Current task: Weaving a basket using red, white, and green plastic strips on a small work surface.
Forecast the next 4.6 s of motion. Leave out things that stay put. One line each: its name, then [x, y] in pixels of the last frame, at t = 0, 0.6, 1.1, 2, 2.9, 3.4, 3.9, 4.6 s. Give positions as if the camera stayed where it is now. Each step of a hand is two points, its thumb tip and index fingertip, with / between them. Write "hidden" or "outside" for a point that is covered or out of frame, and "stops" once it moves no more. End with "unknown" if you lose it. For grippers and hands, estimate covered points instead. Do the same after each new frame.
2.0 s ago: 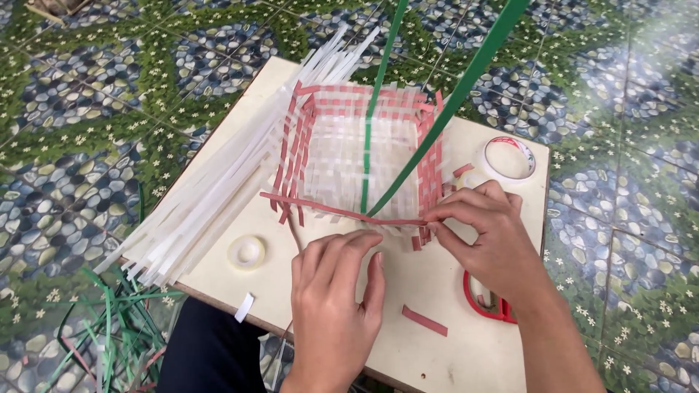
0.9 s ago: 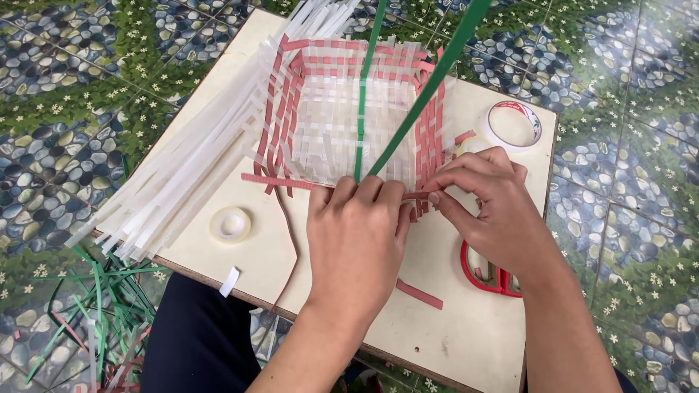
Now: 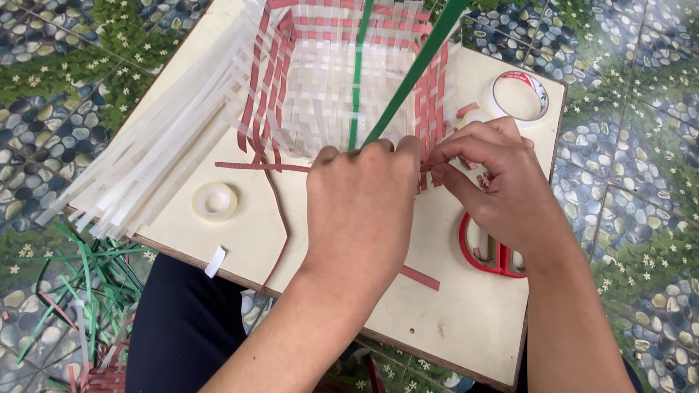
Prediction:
long red plastic strip: [309, 169] [311, 164] [312, 166] [324, 162] [317, 153] [318, 152] [329, 148] [336, 136]
left hand: [376, 180]/[399, 175] [371, 181]/[400, 171] [375, 182]/[409, 173] [385, 168]/[401, 176] [346, 188]/[377, 182] [335, 193]/[365, 190] [346, 184]/[373, 178] [365, 177]/[384, 170]
right hand: [434, 167]/[426, 166] [441, 164]/[428, 159] [440, 166]/[427, 162] [436, 170]/[430, 166] [439, 177]/[430, 172] [434, 180]/[436, 178] [430, 176]/[424, 175] [431, 177]/[428, 178]

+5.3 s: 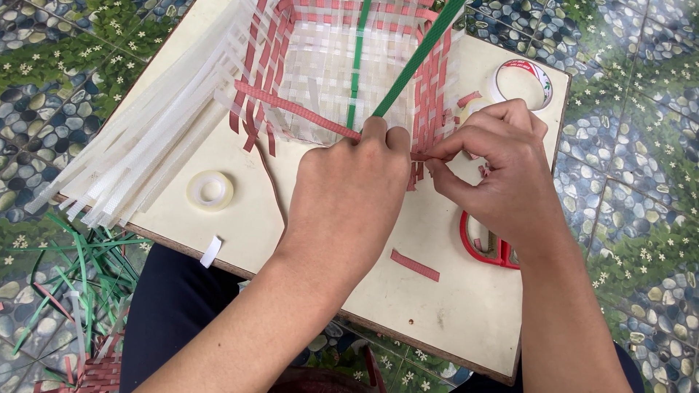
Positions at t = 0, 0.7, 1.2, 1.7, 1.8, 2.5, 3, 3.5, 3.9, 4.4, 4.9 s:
long red plastic strip: [333, 127] [335, 125] [334, 129] [334, 132] [334, 130] [334, 130] [334, 140] [332, 140] [329, 147] [330, 150] [340, 145]
left hand: [362, 166]/[379, 168] [360, 166]/[380, 171] [360, 165]/[381, 166] [359, 168]/[381, 164] [360, 164]/[380, 164] [368, 159]/[380, 169] [355, 173]/[377, 178] [359, 172]/[380, 168] [337, 184]/[361, 166] [366, 179]/[368, 179] [336, 175]/[365, 177]

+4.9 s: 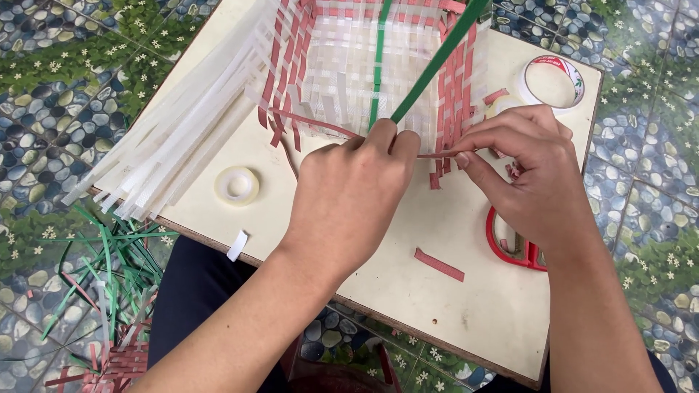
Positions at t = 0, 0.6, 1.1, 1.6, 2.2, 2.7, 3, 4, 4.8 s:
long red plastic strip: [358, 138] [353, 142] [346, 136] [413, 155] [412, 155] [392, 149] [391, 147] [392, 145] [379, 148]
left hand: [354, 167]/[383, 169] [348, 179]/[381, 164] [393, 158]/[382, 158] [348, 172]/[379, 157] [354, 157]/[378, 155] [366, 180]/[363, 150] [378, 203]/[372, 141] [342, 149]/[370, 148] [352, 146]/[346, 154]
right hand: [457, 156]/[453, 152] [462, 155]/[461, 162] [466, 156]/[462, 162] [465, 157]/[465, 161] [467, 156]/[463, 160] [466, 156]/[464, 161] [469, 155]/[465, 163] [467, 154]/[464, 163] [472, 163]/[468, 165]

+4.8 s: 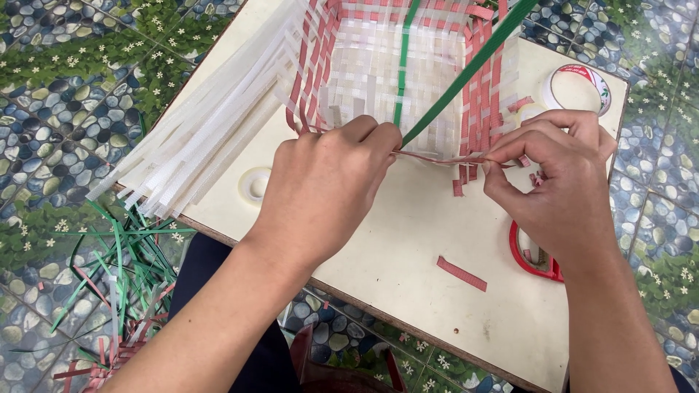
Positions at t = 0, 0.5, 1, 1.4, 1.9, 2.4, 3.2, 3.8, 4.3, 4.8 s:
red, white and green woven basket: [398, 76] [392, 80] [387, 86] [388, 83] [387, 83] [397, 70] [388, 69] [381, 73] stops
long red plastic strip: [402, 152] [396, 156] [395, 151] [395, 150] [396, 152] [396, 152] [390, 150] stops
left hand: [377, 149]/[370, 158] [354, 142]/[348, 152] [333, 149]/[355, 136] [357, 140]/[349, 137] [329, 149]/[356, 155] [326, 154]/[352, 155] [322, 152]/[335, 115] [340, 143]/[334, 141] [335, 138]/[329, 141] [339, 136]/[335, 136]

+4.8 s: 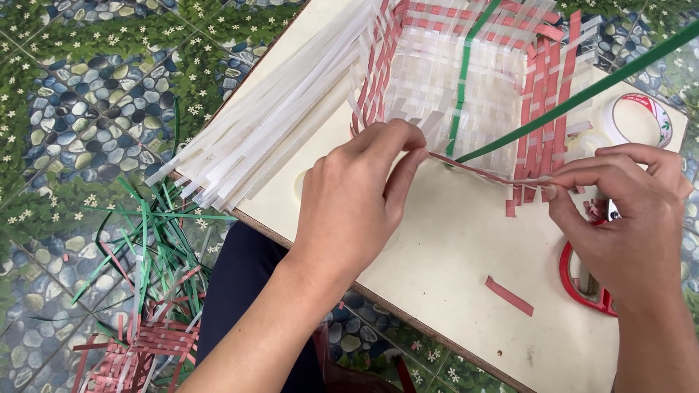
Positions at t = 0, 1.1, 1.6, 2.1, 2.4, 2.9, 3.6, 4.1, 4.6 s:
left hand: [417, 151]/[412, 151] [389, 147]/[402, 124] [404, 174]/[437, 118] [432, 152]/[424, 140] [428, 151]/[428, 145] [425, 142]/[424, 150] [429, 140]/[422, 146] [385, 138]/[436, 121] [378, 125]/[384, 147]

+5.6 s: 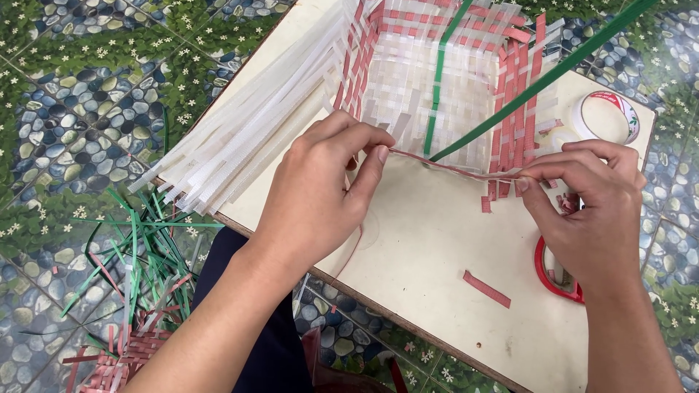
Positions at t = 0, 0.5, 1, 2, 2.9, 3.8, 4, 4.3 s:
left hand: [382, 151]/[392, 147] [390, 161]/[396, 132] [394, 142]/[394, 157] [383, 139]/[397, 144] [403, 149]/[410, 151] [381, 160]/[401, 112] [373, 159]/[390, 123] [370, 149]/[396, 123]

